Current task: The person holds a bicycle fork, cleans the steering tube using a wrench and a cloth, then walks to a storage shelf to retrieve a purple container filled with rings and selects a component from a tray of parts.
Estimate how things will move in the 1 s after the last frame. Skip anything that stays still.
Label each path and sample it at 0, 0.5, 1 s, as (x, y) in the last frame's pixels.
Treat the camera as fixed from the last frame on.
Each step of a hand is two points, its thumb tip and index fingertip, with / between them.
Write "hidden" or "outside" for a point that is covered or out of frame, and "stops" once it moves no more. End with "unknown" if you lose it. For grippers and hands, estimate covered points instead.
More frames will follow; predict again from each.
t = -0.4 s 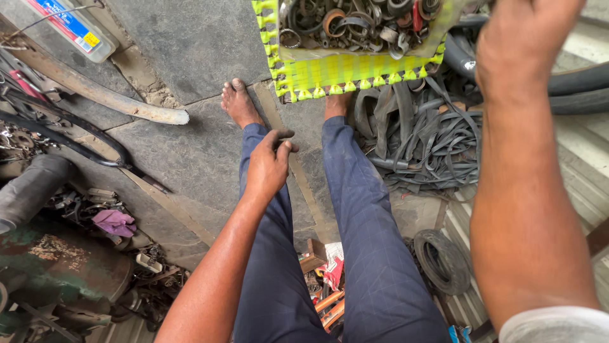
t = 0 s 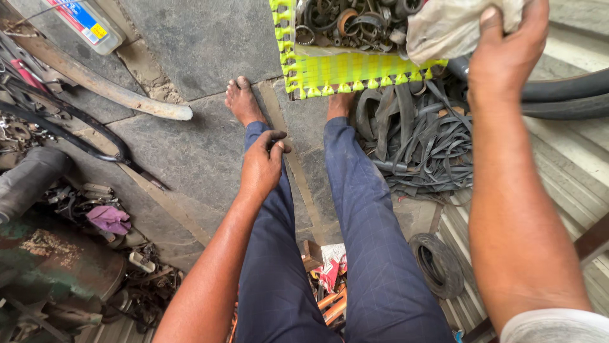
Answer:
small silver metal ring: hidden (264, 176) (86, 219)
crumpled whitish plastic bag: (452, 27) (441, 13) (251, 120)
left hand: (279, 143)/(283, 135) (256, 155)/(273, 145) (8, 211)/(86, 172)
right hand: (492, 12)/outside (427, 54)/(440, 18) (189, 192)/(171, 169)

